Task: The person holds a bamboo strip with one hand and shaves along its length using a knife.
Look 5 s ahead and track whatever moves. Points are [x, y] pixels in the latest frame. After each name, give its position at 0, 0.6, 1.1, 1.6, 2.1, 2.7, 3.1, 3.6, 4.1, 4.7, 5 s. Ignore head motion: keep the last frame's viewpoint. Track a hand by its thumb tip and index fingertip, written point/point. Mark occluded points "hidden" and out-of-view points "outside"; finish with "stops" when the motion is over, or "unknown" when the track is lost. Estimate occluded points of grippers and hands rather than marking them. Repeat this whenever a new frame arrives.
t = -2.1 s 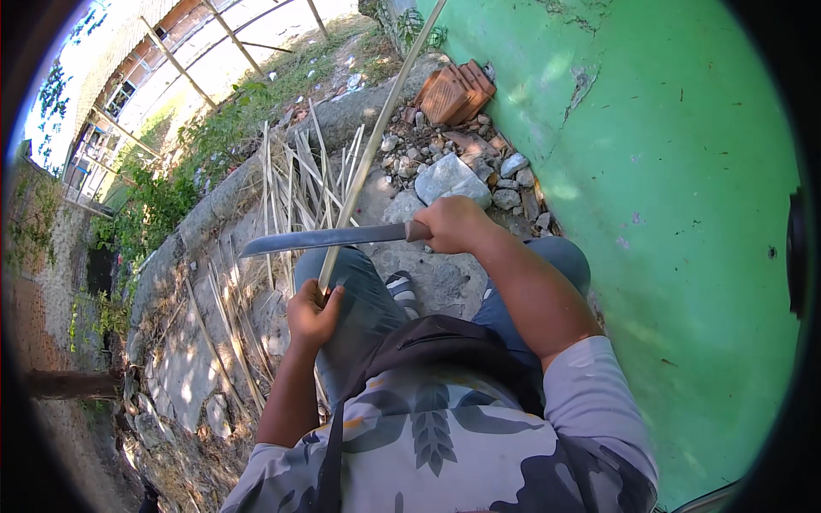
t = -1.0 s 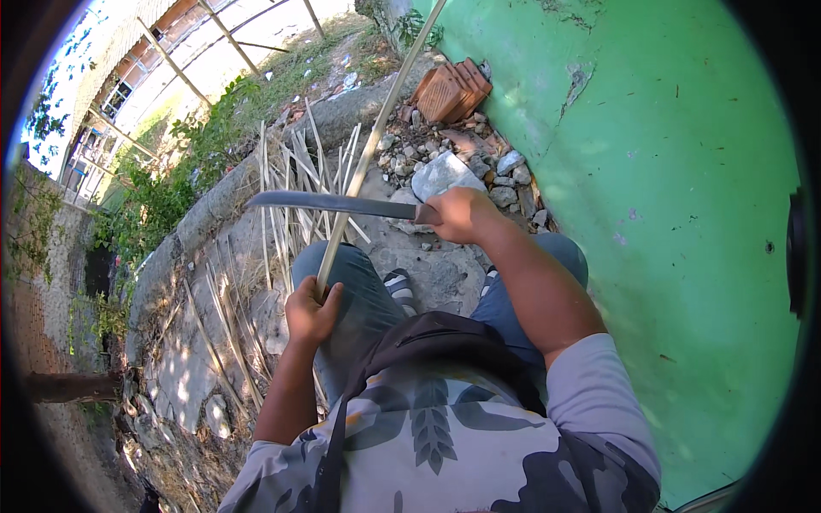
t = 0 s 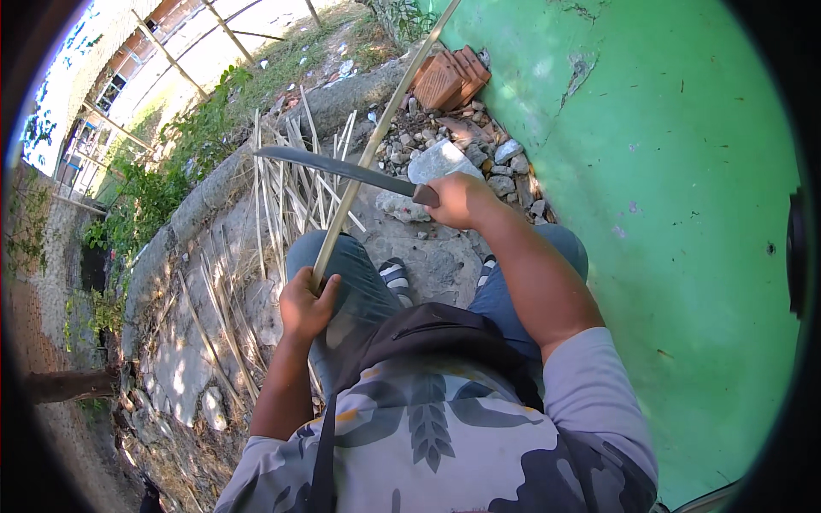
long knife with wooden handle: [359, 174] [352, 186] [361, 161] [357, 175] [344, 211] [347, 214] [338, 212] [349, 190] [340, 204] [339, 218] [358, 160]
right hand: [430, 205]/[433, 198] [429, 217]/[427, 210] [432, 203]/[434, 195] [434, 204]/[434, 197] [435, 218]/[428, 210] [426, 223]/[430, 213] [417, 225]/[420, 218] [426, 219]/[426, 212] [416, 224]/[418, 215] [423, 222]/[420, 212] [429, 203]/[432, 195]

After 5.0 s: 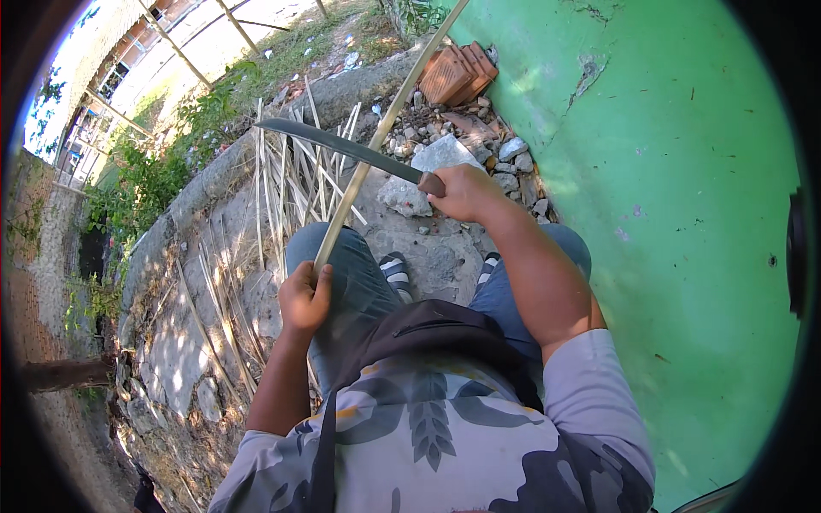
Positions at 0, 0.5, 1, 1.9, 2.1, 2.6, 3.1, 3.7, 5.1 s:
long knife with wooden handle: [362, 153] [372, 139] [357, 139] [368, 143] [354, 150] [354, 181] [347, 182] [363, 198] [359, 217]
long bamboo strip: [382, 128] [387, 125] [380, 116] [379, 127] [371, 118] [381, 114] [389, 108] [404, 120] [403, 110]
right hand: [432, 198]/[435, 191] [436, 190]/[443, 182] [430, 186]/[439, 171] [440, 182]/[450, 161] [434, 177]/[440, 154] [430, 174]/[440, 149] [423, 198]/[442, 180] [446, 196]/[452, 184] [444, 200]/[447, 190]

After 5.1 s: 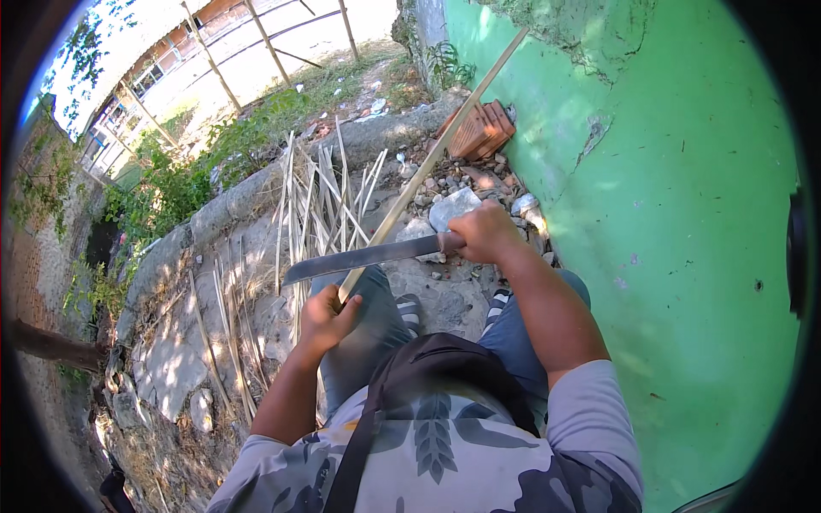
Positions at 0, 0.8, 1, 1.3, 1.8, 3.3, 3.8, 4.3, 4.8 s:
long knife with wooden handle: [384, 253] [384, 235] [398, 189] [401, 204] [399, 200] [384, 244] [402, 192] [398, 183] [376, 237]
long bamboo strip: [431, 160] [420, 157] [405, 159] [413, 165] [417, 162] [431, 171] [414, 163] [402, 162] [408, 171]
right hand: [460, 244]/[464, 235] [459, 234]/[463, 225] [466, 219]/[475, 213] [467, 227]/[473, 220] [462, 219]/[475, 217] [458, 246]/[459, 237] [465, 222]/[470, 216] [462, 226]/[467, 220] [455, 243]/[458, 234]

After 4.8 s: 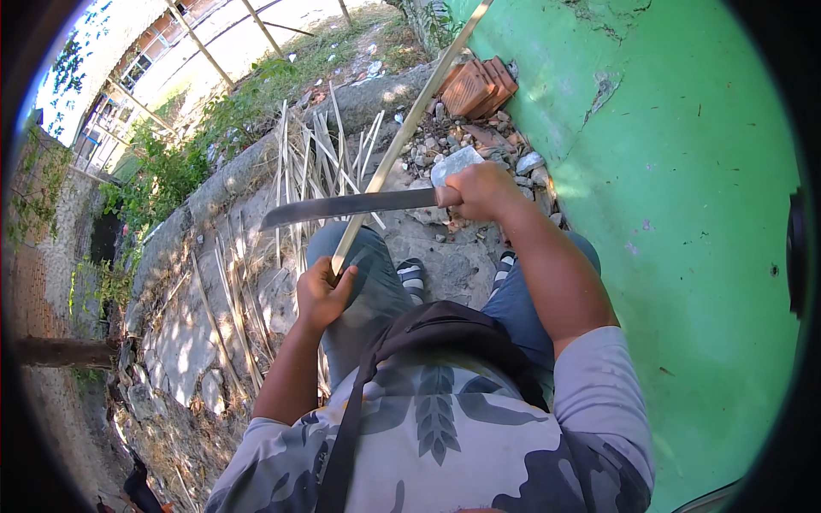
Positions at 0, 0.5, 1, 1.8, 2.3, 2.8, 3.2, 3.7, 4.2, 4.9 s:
long knife with wooden handle: [373, 201] [377, 211] [394, 156] [379, 195] [406, 128] [377, 213] [382, 179] [390, 163] [378, 199] [376, 194]
long bamboo strip: [404, 131] [413, 130] [409, 127] [412, 127] [412, 108] [425, 107] [406, 101] [413, 103] [424, 112] [420, 105]
right hand: [458, 205]/[460, 195] [457, 210]/[459, 199] [465, 192]/[471, 182] [458, 209]/[462, 198] [469, 184]/[480, 177] [458, 209]/[458, 199] [456, 204]/[464, 188] [464, 191]/[469, 183] [460, 206]/[460, 195] [460, 202]/[458, 195]

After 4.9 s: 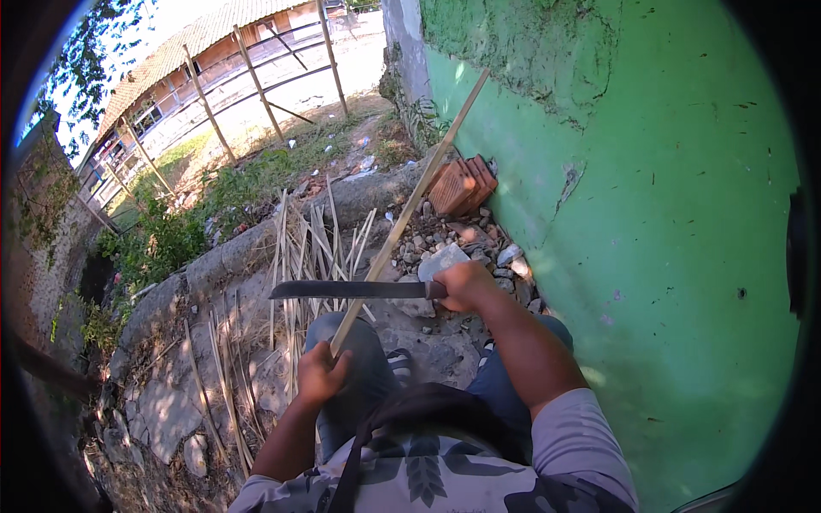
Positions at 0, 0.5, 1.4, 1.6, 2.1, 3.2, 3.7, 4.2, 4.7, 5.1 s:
long knife with wooden handle: [368, 290] [369, 288] [366, 301] [369, 294] [369, 292] [393, 236] [372, 261] [370, 303] [400, 243] [371, 292]
long bamboo strip: [408, 210] [405, 214] [411, 213] [408, 216] [406, 211] [399, 216] [404, 215] [416, 232] stops
right hand: [442, 297]/[441, 291] [442, 302]/[439, 293] [440, 305]/[439, 297] [437, 304]/[442, 295] [435, 303]/[439, 295] [450, 276]/[456, 273] [442, 289]/[446, 283] [444, 305]/[442, 298] [452, 283]/[458, 276] [442, 302]/[443, 294]

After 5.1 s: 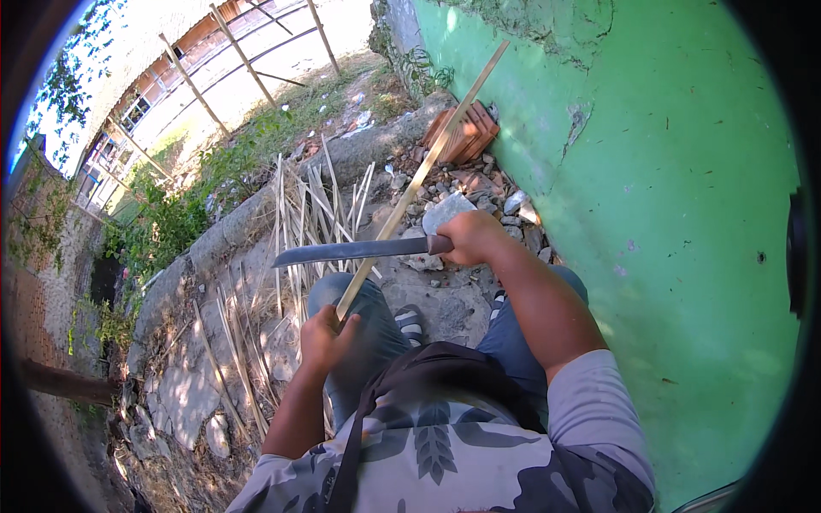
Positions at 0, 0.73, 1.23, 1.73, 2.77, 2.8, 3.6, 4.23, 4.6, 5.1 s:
long knife with wooden handle: [372, 249] [371, 257] [387, 212] [373, 245] [374, 234] [374, 234] [378, 238] [366, 260] [386, 217] [391, 198]
right hand: [448, 254]/[449, 246] [443, 259]/[444, 250] [449, 244]/[457, 234] [441, 259]/[449, 246] [441, 258]/[448, 243] [441, 258]/[448, 243] [444, 261]/[449, 249] [438, 271]/[442, 259] [448, 254]/[451, 244] [443, 246]/[449, 237]

